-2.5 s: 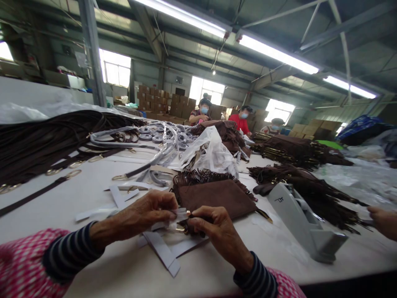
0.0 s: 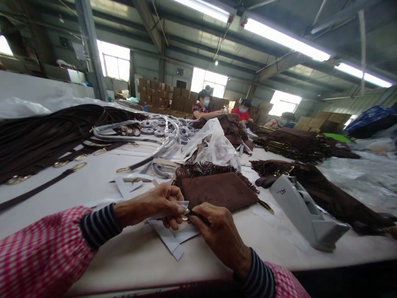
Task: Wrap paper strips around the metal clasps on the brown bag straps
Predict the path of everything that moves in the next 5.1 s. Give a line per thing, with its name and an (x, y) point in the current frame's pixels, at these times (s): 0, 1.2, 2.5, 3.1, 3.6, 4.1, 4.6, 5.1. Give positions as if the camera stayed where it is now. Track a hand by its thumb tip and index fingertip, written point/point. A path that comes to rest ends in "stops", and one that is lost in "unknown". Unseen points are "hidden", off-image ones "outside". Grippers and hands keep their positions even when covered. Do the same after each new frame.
brown fringed bag with paper-wrapped strap: (215, 190) (217, 188) (224, 192) (226, 192) (226, 192) (224, 192) stops
white paper strip: (181, 207) (185, 205) hidden (204, 220) (201, 223) (194, 220) (198, 220) (200, 224)
left hand: (188, 212)/(182, 208) (191, 208)/(187, 203) (199, 216)/(195, 223) (204, 223)/(201, 229) (215, 220)/(198, 223) (209, 217)/(196, 222) (206, 217)/(197, 228) (208, 225)/(202, 229)
right hand: (192, 217)/(192, 222) (195, 214)/(193, 220) (201, 226)/(200, 223) (205, 227)/(201, 220) (203, 232)/(205, 216) (200, 225)/(201, 223) (204, 223)/(202, 227) (204, 223)/(203, 228)

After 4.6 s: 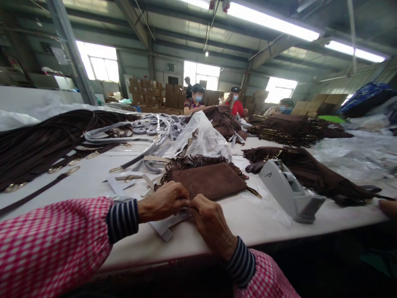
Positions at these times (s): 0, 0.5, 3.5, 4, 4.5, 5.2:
brown fringed bag with paper-wrapped strap: (208, 180) (207, 180) hidden hidden (200, 183) (196, 183)
piece of clear tape: hidden hidden hidden (321, 196) (290, 220) (187, 210)
right hand: (192, 209)/(190, 213) (191, 209)/(190, 213) (328, 180)/(325, 191) (322, 198)/(329, 204) (285, 218)/(292, 224) (188, 212)/(189, 217)

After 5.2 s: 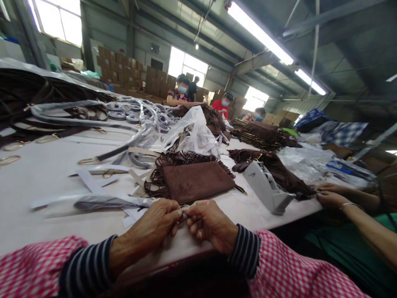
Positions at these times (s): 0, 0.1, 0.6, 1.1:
brown fringed bag with paper-wrapped strap: (195, 180) (196, 181) (202, 181) (204, 181)
left hand: (184, 213)/(175, 229) (185, 211)/(175, 228) (188, 212)/(174, 228) (183, 210)/(172, 221)
right hand: (186, 211)/(188, 216) (186, 211)/(186, 217) (180, 212)/(193, 214) (177, 211)/(182, 216)

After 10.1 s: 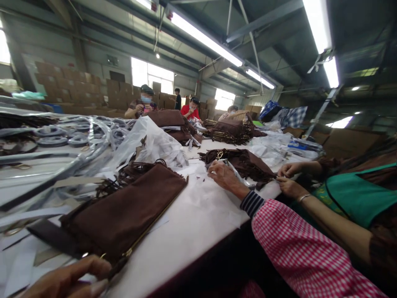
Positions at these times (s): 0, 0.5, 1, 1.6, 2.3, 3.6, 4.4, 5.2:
translucent white paper strip: hidden hidden hidden (209, 209) (203, 207) (69, 292) outside outside
right hand: (211, 175)/(209, 176) (209, 169)/(209, 163) (203, 172)/(204, 174) (217, 214)/(218, 212) (215, 213)/(214, 213) (74, 270)/(87, 270) (99, 245)/(95, 255) (122, 257)/(106, 258)

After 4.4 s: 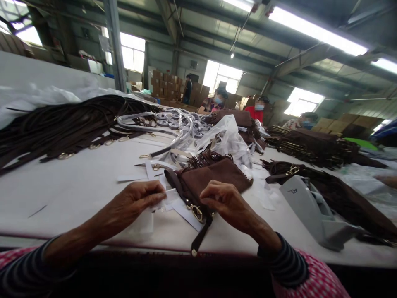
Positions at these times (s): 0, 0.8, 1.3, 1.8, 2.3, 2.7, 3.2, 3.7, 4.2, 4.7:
brown fringed bag with strap and gold clasp: (212, 182) (214, 183) (214, 180) (223, 182) (221, 179) stops
translucent white paper strip: (155, 207) (147, 216) (156, 193) (132, 169) (119, 199) (120, 205) (116, 205) (123, 212) (130, 211) (131, 211)
left hand: (167, 193)/(162, 203) (173, 200)/(170, 205) (170, 184)/(166, 190) (155, 152)/(154, 162) (150, 179)/(148, 187) (151, 187)/(149, 190) (151, 181)/(146, 192) (156, 196)/(155, 198) (158, 193)/(155, 199) (165, 190)/(162, 200)
right hand: (204, 199)/(201, 203) (207, 215)/(200, 209) (203, 204)/(199, 201) (166, 171)/(163, 180) (177, 169)/(181, 182) (179, 182)/(174, 184) (174, 191)/(171, 192) (174, 194)/(171, 198) (185, 194)/(182, 197) (182, 199)/(179, 202)

